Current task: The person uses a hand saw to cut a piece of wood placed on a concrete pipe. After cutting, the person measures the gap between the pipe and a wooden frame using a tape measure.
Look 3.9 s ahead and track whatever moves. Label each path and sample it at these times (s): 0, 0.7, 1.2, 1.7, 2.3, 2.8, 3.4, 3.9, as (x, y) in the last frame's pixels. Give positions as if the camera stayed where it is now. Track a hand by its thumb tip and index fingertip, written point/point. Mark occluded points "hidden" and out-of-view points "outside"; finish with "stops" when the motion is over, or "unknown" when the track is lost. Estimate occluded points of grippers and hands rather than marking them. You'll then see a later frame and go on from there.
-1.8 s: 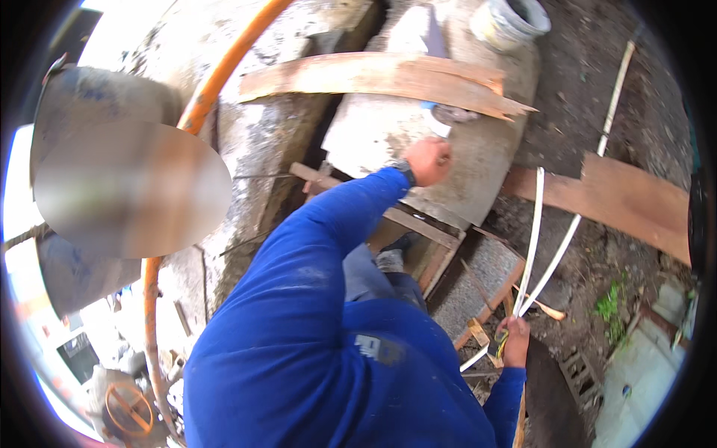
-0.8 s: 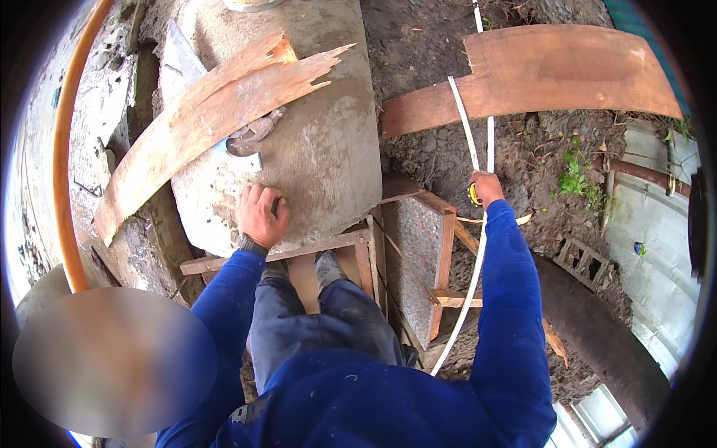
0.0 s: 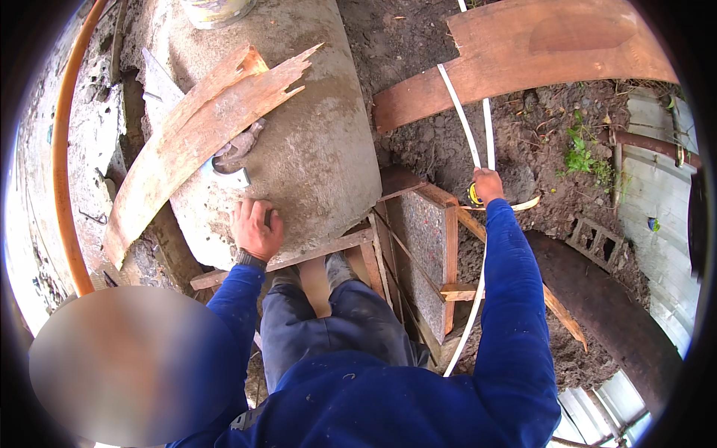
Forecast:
yellow and black tape measure: (475, 194) (474, 194) (477, 189) (482, 178) (409, 273) (374, 343) (331, 311) (302, 326)
left hand: (272, 214)/(268, 208) (272, 214)/(268, 208) (275, 215)/(271, 210) (283, 212)/(276, 205) (286, 210)/(279, 202) (254, 304)/(253, 299) (234, 303)/(237, 299) (230, 276)/(240, 284)
right hand: (477, 167)/(475, 179) (476, 167)/(475, 179) (476, 164)/(474, 173) (488, 144)/(481, 155) (414, 234)/(407, 247) (349, 320)/(362, 325) (339, 323)/(356, 322) (304, 333)/(322, 338)

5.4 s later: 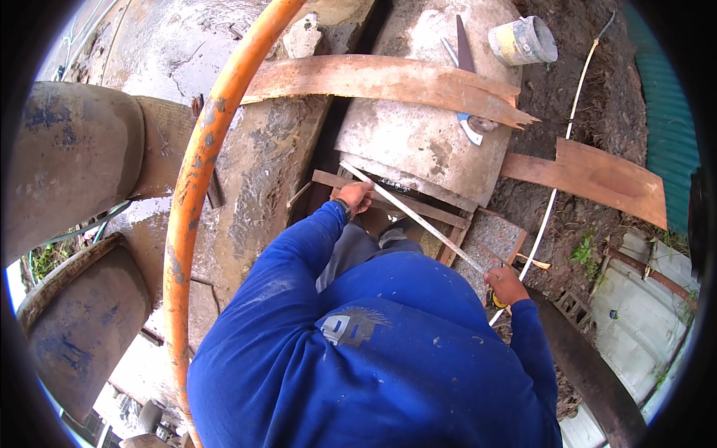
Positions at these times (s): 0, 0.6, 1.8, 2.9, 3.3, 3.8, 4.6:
yellow and black tape measure: (497, 298) (473, 247) (455, 218) (481, 257) (451, 262) (442, 263) (438, 260)
left hand: (369, 181)/(372, 190) (329, 214)/(328, 218) (318, 241)/(317, 242) (352, 169)/(352, 173) (342, 166)/(343, 165) stops
right hand: (487, 276)/(491, 283) (460, 228)/(464, 231) (441, 200)/(445, 202) (467, 237)/(473, 245) (436, 231)/(440, 236) (427, 229)/(428, 234) (423, 229)/(428, 234)

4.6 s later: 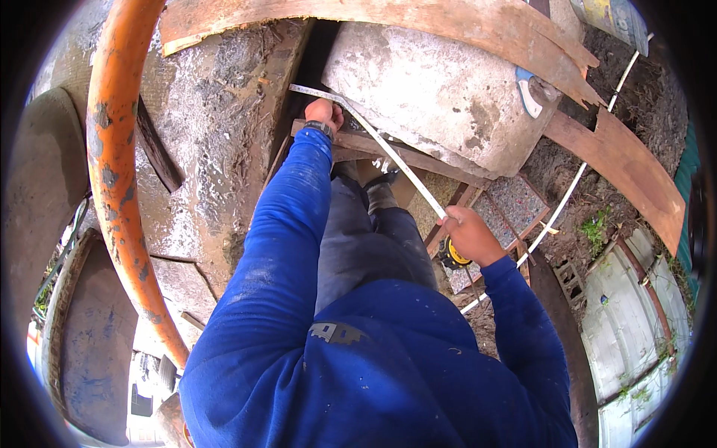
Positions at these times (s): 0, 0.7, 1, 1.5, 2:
yellow and black tape measure: (454, 253) (458, 255) (481, 264) (482, 263) (492, 264)
right hand: (444, 220)/(447, 223) (452, 225)/(450, 225) (471, 234)/(466, 235) (474, 231)/(477, 236) (480, 232)/(482, 239)

